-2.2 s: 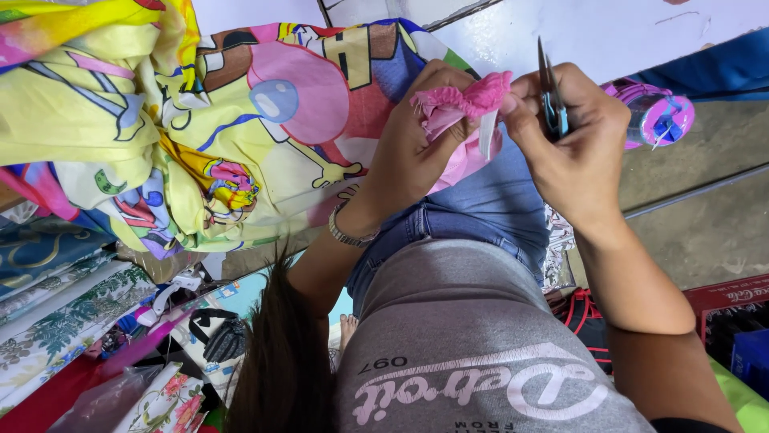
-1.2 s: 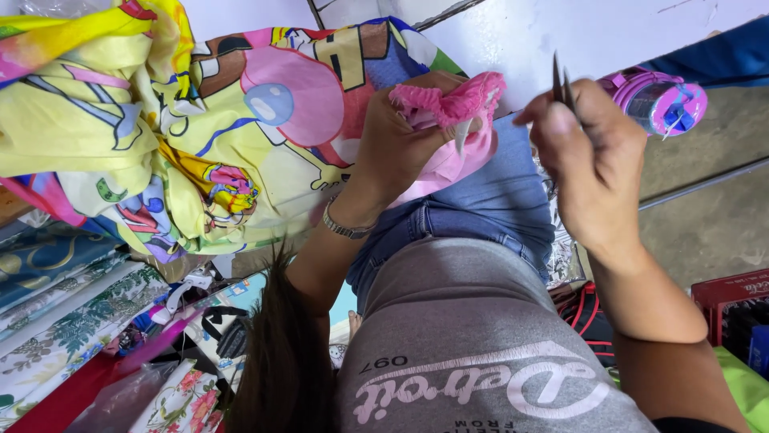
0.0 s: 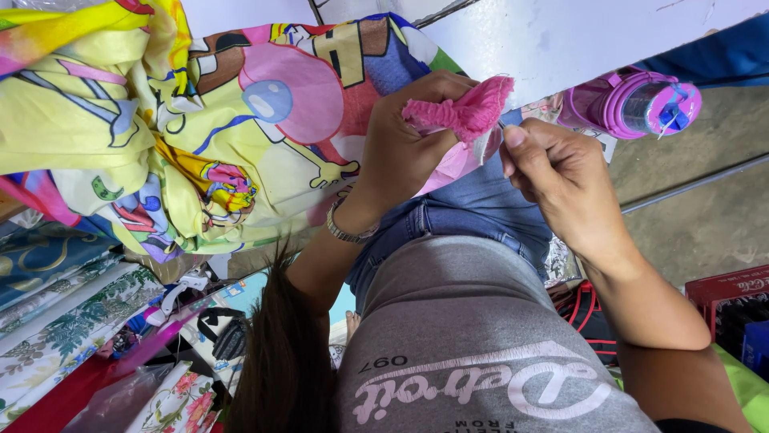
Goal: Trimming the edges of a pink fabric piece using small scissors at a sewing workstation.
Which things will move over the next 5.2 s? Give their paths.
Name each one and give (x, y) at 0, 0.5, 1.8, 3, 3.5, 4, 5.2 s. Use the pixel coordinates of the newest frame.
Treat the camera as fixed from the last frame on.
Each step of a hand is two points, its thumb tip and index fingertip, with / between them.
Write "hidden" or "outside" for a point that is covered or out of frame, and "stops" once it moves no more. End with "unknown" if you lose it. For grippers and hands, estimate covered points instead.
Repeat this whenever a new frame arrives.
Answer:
light blue thread snips: (506, 135) (547, 101) hidden outside stops
cartoon-print fabric with pink elastic edge: (255, 138) (254, 138) (273, 135) (249, 147) (270, 137) (250, 135) (267, 120)
left hand: (473, 117)/(482, 104) (476, 121)/(473, 97) (488, 107)/(479, 97) (423, 104)/(415, 89) (396, 123)/(375, 76) (414, 116)/(428, 97) (464, 79)/(477, 73)
right hand: (511, 131)/(509, 179) (493, 99)/(501, 98) (517, 127)/(485, 169) (508, 166)/(495, 174) (549, 142)/(540, 161) (520, 153)/(518, 142) (532, 128)/(552, 98)

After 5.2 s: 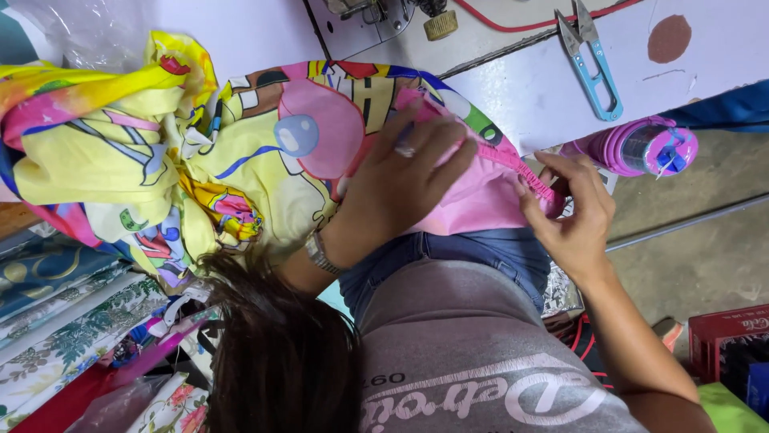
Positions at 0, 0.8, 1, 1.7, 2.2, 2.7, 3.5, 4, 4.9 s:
left hand: (457, 141)/(469, 140) (478, 168)/(473, 153) (494, 172)/(482, 165) (484, 195)/(496, 193) (424, 173)/(432, 133) (421, 107)/(414, 123) (375, 77)/(381, 76) (456, 131)/(414, 85) (433, 97)/(392, 57)
right hand: (522, 182)/(540, 157) (510, 174)/(518, 174) (507, 180)/(515, 174) (509, 153)/(521, 149) (509, 141)/(516, 141) (507, 150)/(516, 152) (517, 141)/(523, 142) (518, 145)/(526, 146) (512, 143)/(519, 143)

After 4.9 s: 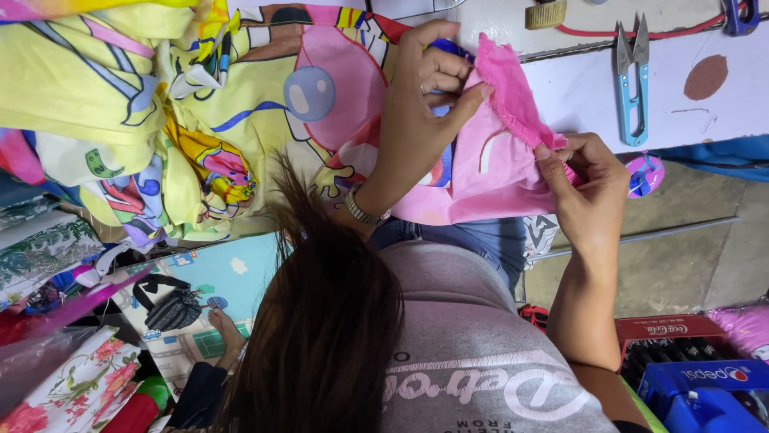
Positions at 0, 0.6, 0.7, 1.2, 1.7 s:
left hand: (487, 88)/(455, 32) (431, 67)/(440, 57) (430, 63)/(432, 54) (455, 104)/(451, 78) (434, 96)/(442, 117)
right hand: (542, 149)/(549, 151) (537, 148)/(549, 152) (521, 150)/(557, 140) (531, 138)/(564, 125) (532, 138)/(517, 138)

